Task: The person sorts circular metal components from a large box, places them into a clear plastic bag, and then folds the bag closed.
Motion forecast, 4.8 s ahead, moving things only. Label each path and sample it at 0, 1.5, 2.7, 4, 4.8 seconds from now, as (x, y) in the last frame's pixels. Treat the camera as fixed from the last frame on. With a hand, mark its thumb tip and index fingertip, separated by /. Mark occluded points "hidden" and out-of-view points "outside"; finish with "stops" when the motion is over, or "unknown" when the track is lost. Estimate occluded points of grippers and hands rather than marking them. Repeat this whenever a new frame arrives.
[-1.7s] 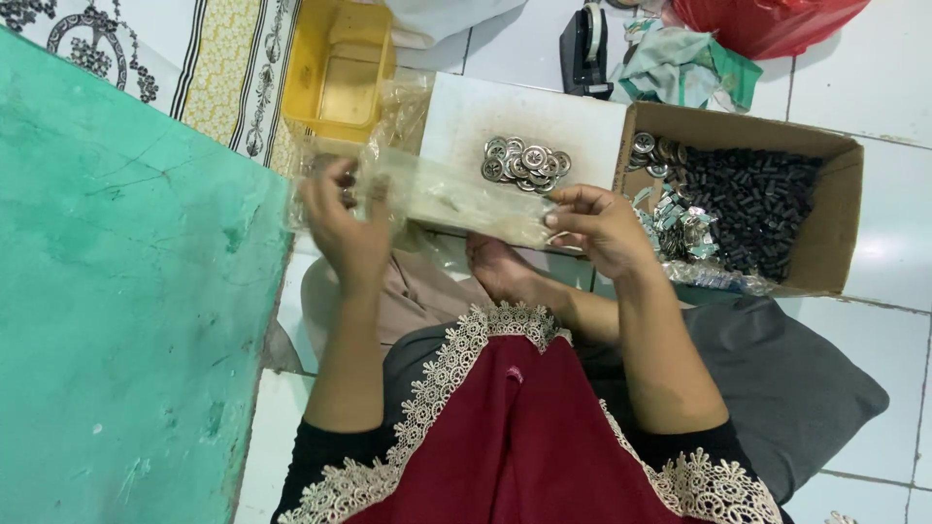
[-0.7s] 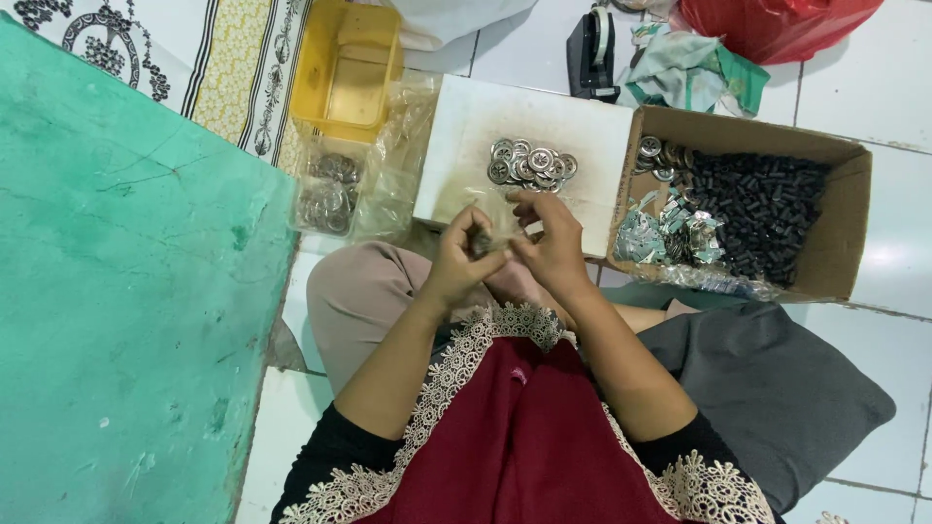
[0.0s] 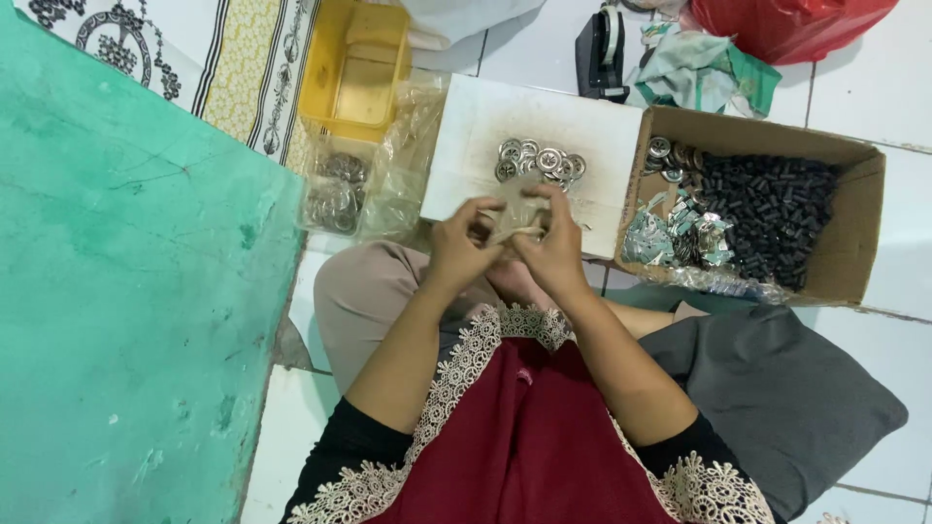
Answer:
left hand: (501, 249)/(501, 209) (479, 214)/(481, 205) (502, 199)/(505, 175) (485, 197)/(493, 167) (496, 199)/(499, 166)
right hand: (514, 239)/(524, 183) (559, 185)/(560, 164) (537, 170)/(545, 158) (565, 192)/(566, 169) (586, 169)/(583, 157)

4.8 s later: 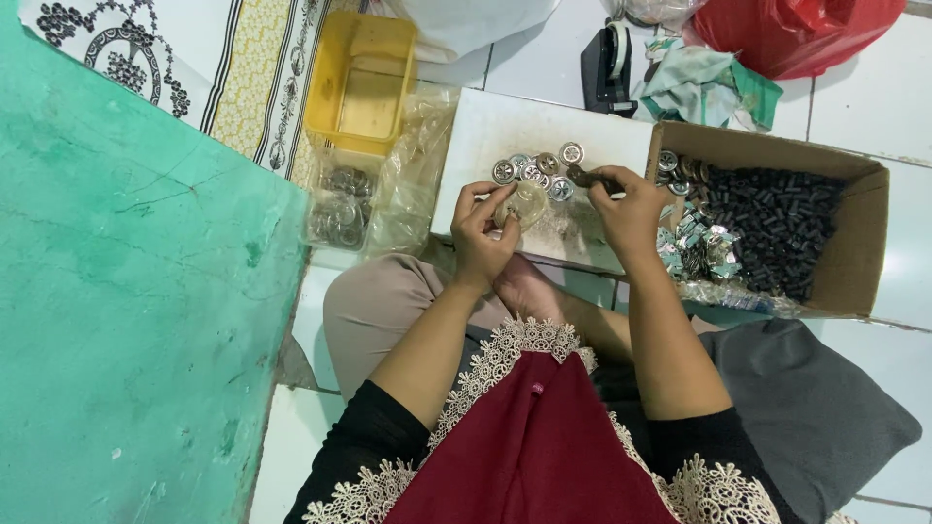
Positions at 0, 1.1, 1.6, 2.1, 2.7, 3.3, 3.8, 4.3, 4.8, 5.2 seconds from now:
clear plastic bag: (529, 211) (519, 208) (506, 199) (519, 205) (512, 209) (497, 196) (523, 201) (516, 205) (512, 206) (507, 204)
pile of round metal discs: (545, 172) (531, 170) (525, 174) (535, 174) (525, 176) (503, 157) (540, 166) (549, 157) (553, 183) (550, 191)
left hand: (508, 216)/(511, 183) (494, 210)/(497, 181) (482, 207)/(483, 173) (498, 207)/(499, 181) (497, 204)/(489, 170) (474, 203)/(473, 171) (499, 204)/(499, 175) (497, 198)/(492, 167) (487, 196)/(485, 170) (485, 196)/(474, 169)
right hand: (595, 184)/(592, 172) (555, 164)/(549, 146) (533, 194)/(530, 164) (562, 178)/(554, 166) (516, 189)/(516, 169) (504, 184)/(498, 172) (537, 175)/(529, 150) (531, 151)/(555, 109) (510, 182)/(517, 154) (556, 214)/(533, 195)

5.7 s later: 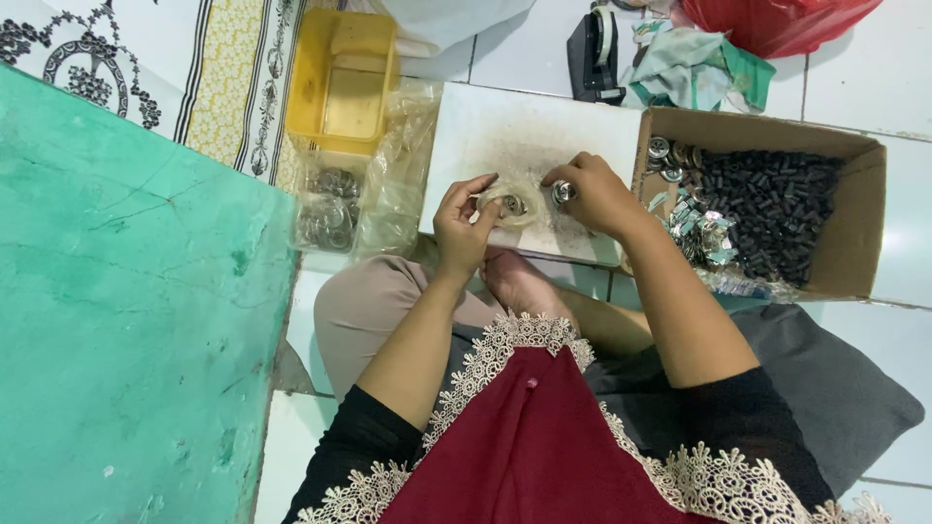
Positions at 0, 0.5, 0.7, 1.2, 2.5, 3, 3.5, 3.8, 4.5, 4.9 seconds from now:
clear plastic bag: (515, 205) (518, 204) (520, 206) (514, 214) (580, 219) (604, 273) (603, 238) (580, 245) (577, 214) (556, 196)
pile of round metal discs: (562, 191) (581, 172) (562, 164) (510, 206) hidden hidden hidden hidden hidden hidden
left hand: (499, 200)/(492, 175) (502, 200)/(493, 176) (504, 199)/(495, 174) (496, 198)/(489, 178) (556, 220)/(543, 220) (608, 257)/(594, 259) (587, 229)/(576, 229) (565, 220)/(561, 165) (567, 206)/(563, 203) (545, 172)/(538, 165)
right hand: (564, 208)/(550, 183) (568, 191)/(566, 161) (545, 181)/(552, 144) (533, 197)/(536, 164) (616, 201)/(622, 197) (623, 242)/(650, 229) (614, 241)/(625, 223) (612, 224)/(617, 210) (599, 167)/(607, 132) (569, 130)/(580, 112)

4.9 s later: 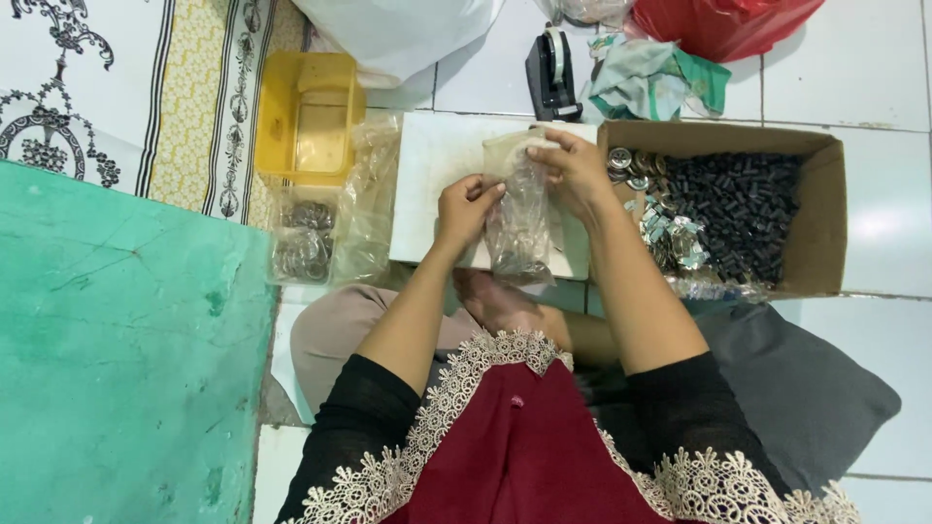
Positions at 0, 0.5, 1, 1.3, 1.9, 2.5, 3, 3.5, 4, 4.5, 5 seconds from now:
clear plastic bag: (518, 211) (513, 226) (514, 226) (515, 229) (519, 240) (528, 234) (517, 228) (521, 209) stops
left hand: (507, 188)/(500, 181) (482, 181)/(486, 172) (473, 194)/(492, 189) (499, 197)/(477, 158) (486, 220)/(498, 208) (514, 234)/(510, 195) (505, 223)/(495, 214) (490, 209)/(483, 189) (496, 200)/(487, 170) stops
right hand: (520, 148)/(533, 128) (523, 179)/(524, 165) (520, 198)/(534, 147) (519, 195)/(534, 152) (545, 215)/(533, 204) (552, 238)/(556, 212) (520, 266)/(536, 246) (561, 228)/(581, 167) (536, 197)/(534, 191) (564, 96)/(569, 94) (569, 103)/(586, 103)

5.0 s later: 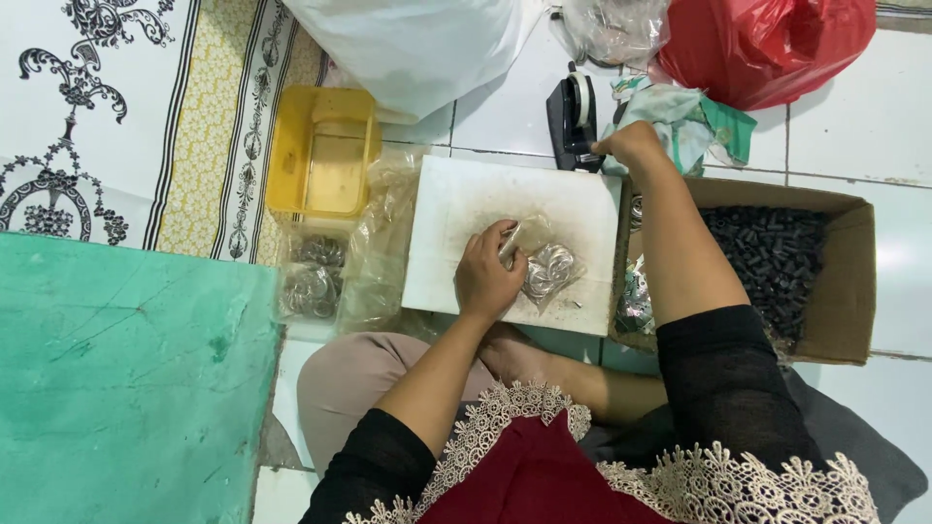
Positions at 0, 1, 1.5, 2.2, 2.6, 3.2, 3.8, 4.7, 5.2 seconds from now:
strip of clear tape: hidden (601, 165) (537, 244) (523, 240) hidden hidden hidden hidden hidden
left hand: (516, 256)/(511, 224) (517, 256)/(510, 224) (516, 252)/(507, 220) (519, 256)/(509, 221) (518, 253)/(509, 221) (526, 263)/(534, 242) (511, 255)/(495, 241) (536, 276)/(504, 207) (540, 267)/(523, 229)
right hand: (595, 149)/(612, 149) (620, 162)/(624, 162) (544, 260)/(541, 252) (536, 248)/(538, 232) (533, 248)/(546, 197) (558, 276)/(571, 257) (569, 249)/(577, 235) (561, 258)/(572, 232) (554, 266)/(560, 248)

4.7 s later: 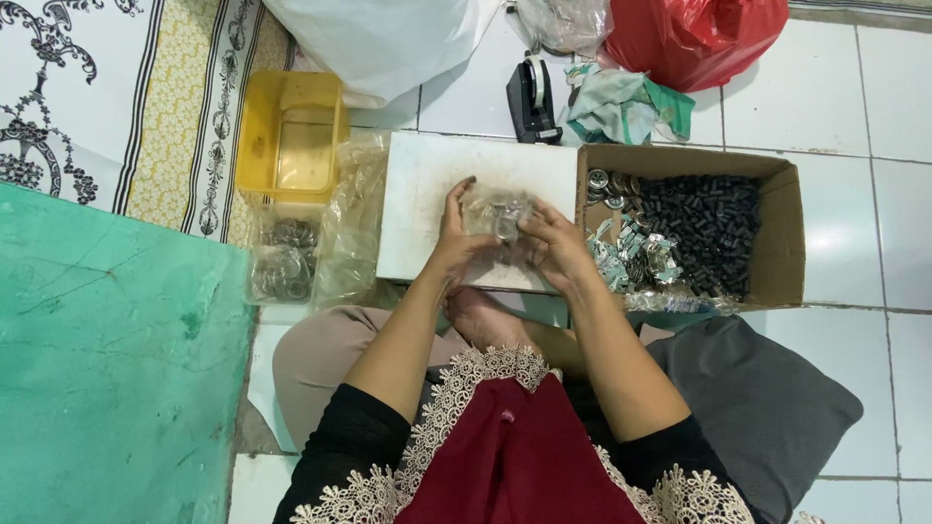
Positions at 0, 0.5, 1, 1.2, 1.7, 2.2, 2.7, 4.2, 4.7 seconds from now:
clear plastic bag: (499, 223) (500, 227) (500, 229) (479, 226) (315, 240) (283, 237) (278, 232) (301, 216) (301, 216)
left hand: (498, 238)/(465, 177) (502, 233)/(484, 199) (494, 224)/(483, 202) (473, 223)/(451, 201) (315, 248)/(287, 232) (252, 235)/(219, 208) (285, 252)/(285, 229) (613, 191)/(620, 176) (616, 184)/(624, 176)
right hand: (520, 222)/(531, 201) (514, 226)/(518, 211) (499, 242)/(505, 209) (496, 206)/(494, 203) (329, 225)/(342, 218) (308, 220)/(304, 207) (300, 241)/(283, 231) (628, 200)/(634, 180) (636, 184)/(638, 176)

